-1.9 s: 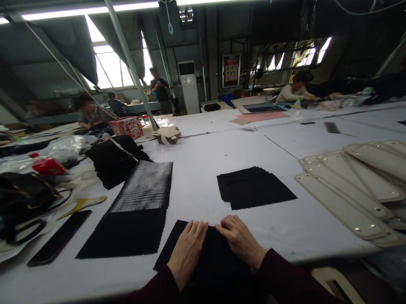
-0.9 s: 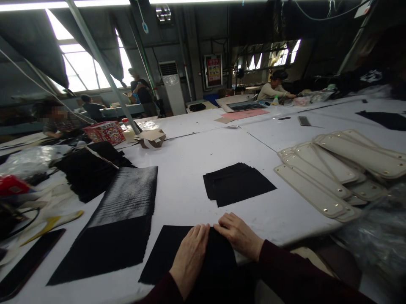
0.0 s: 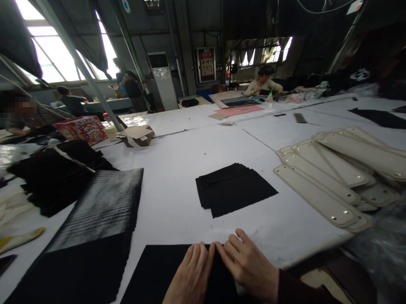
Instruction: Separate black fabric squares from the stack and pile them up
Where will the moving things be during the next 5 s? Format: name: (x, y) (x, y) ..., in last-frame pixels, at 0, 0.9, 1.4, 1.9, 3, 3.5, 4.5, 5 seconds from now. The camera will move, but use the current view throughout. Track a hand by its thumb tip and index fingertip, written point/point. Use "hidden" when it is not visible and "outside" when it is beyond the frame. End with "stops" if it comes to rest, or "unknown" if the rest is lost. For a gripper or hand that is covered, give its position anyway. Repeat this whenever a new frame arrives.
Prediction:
black fabric square: (181, 279) (177, 275) (179, 275) (177, 280) (171, 299) (175, 277) (228, 193) (220, 189)
left hand: (204, 269)/(214, 246) (207, 270)/(216, 246) (203, 268)/(216, 245) (194, 270)/(209, 246) (126, 291)/(152, 254) (136, 272)/(153, 253) (215, 195)/(208, 186) (204, 189)/(203, 181)
right hand: (227, 255)/(215, 245) (233, 267)/(218, 251) (232, 267)/(219, 243) (238, 273)/(221, 243) (210, 263)/(203, 240) (209, 269)/(203, 245) (235, 189)/(230, 183) (232, 174)/(224, 173)

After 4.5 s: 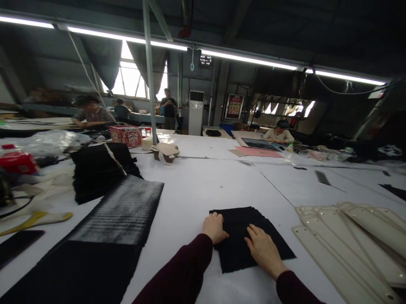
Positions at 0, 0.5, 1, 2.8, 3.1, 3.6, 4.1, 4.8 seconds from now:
black fabric square: (244, 239) (238, 233) (245, 230) stops
black fabric square: (77, 275) (77, 275) (80, 284) outside outside outside outside outside
left hand: (229, 237)/(223, 224) (220, 226)/(220, 217) (105, 284)/(106, 277) unknown
right hand: (250, 237)/(245, 228) (250, 219)/(242, 215) (202, 252)/(198, 246) (183, 274)/(193, 291) (174, 282)/(175, 280) (168, 269)/(162, 269) (164, 281)/(153, 271) (165, 283)/(154, 274)

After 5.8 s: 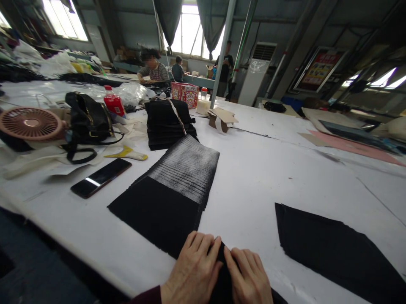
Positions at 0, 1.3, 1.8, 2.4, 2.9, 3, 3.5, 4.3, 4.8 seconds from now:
black fabric square: (223, 285) outside outside outside outside outside outside outside outside
left hand: (218, 261)/(225, 240) (225, 275)/(239, 258) (234, 284)/(251, 268) outside/(276, 294) outside outside outside outside outside
right hand: (235, 264)/(224, 249) (257, 284)/(243, 268) outside/(265, 292) outside outside outside outside outside outside

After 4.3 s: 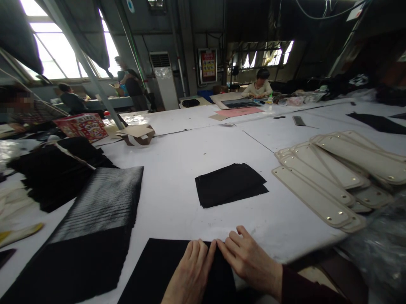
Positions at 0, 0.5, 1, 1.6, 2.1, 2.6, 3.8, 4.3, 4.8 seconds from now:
black fabric square: (178, 274) (180, 274) (183, 276) (193, 270) (189, 263) (204, 243) (251, 184) stops
black fabric square: (73, 268) (73, 268) (73, 268) (73, 268) (73, 268) (73, 268) (74, 270) hidden (163, 270)
left hand: (207, 265)/(214, 241) (210, 265)/(215, 241) (209, 263)/(214, 240) (174, 267)/(184, 243) (149, 257)/(159, 248) (185, 233)/(181, 230) (65, 261)/(66, 262) unknown
right hand: (227, 251)/(217, 241) (228, 252)/(218, 241) (236, 252)/(219, 239) (225, 261)/(206, 243) (212, 254)/(200, 238) (237, 236)/(230, 236) (104, 257)/(96, 264) (94, 256)/(93, 267) (147, 246)/(162, 250)

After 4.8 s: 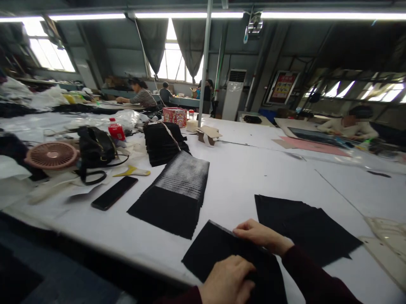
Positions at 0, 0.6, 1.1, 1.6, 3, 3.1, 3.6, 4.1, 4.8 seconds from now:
black fabric square: (228, 258) (226, 260) (215, 256) (214, 254) (227, 266) (227, 266) (229, 271) (229, 265) (231, 264)
left hand: (250, 288)/(256, 275) (212, 239)/(216, 237) (210, 236)/(216, 225) (209, 234)/(214, 225) (211, 234)/(219, 226) (212, 235)/(220, 228) (215, 240)/(221, 228) (218, 231)/(221, 221) (222, 239)/(232, 227)
right hand: (233, 231)/(237, 242) (223, 229)/(217, 225) (221, 235)/(212, 227) (220, 235)/(210, 227) (224, 234)/(216, 229) (226, 235)/(218, 228) (232, 241)/(223, 233) (234, 233)/(225, 229) (246, 241)/(236, 235)

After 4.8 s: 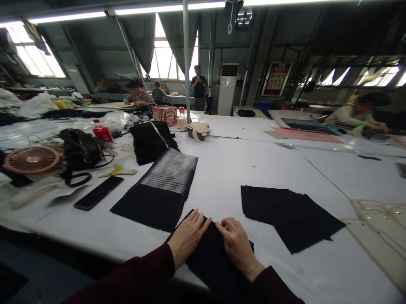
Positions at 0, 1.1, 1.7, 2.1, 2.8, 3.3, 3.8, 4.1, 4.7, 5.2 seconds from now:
black fabric square: (211, 253) (216, 257) (215, 254) (216, 251) (212, 240) (213, 237) (215, 236) (215, 236) (209, 241) (211, 251)
left hand: (201, 230)/(211, 218) (214, 236)/(226, 227) (219, 243)/(234, 232) (223, 244)/(236, 236) (234, 250)/(243, 238) (235, 251)/(245, 238) (234, 250)/(246, 238) (236, 250)/(246, 238) (238, 252)/(245, 237) (189, 227)/(201, 217)
right hand: (224, 230)/(215, 224) (239, 239)/(231, 235) (246, 246)/(238, 239) (250, 247)/(244, 239) (255, 246)/(245, 237) (258, 248)/(248, 237) (260, 248)/(250, 237) (261, 251)/(251, 239) (257, 252)/(245, 229) (250, 260)/(240, 238)

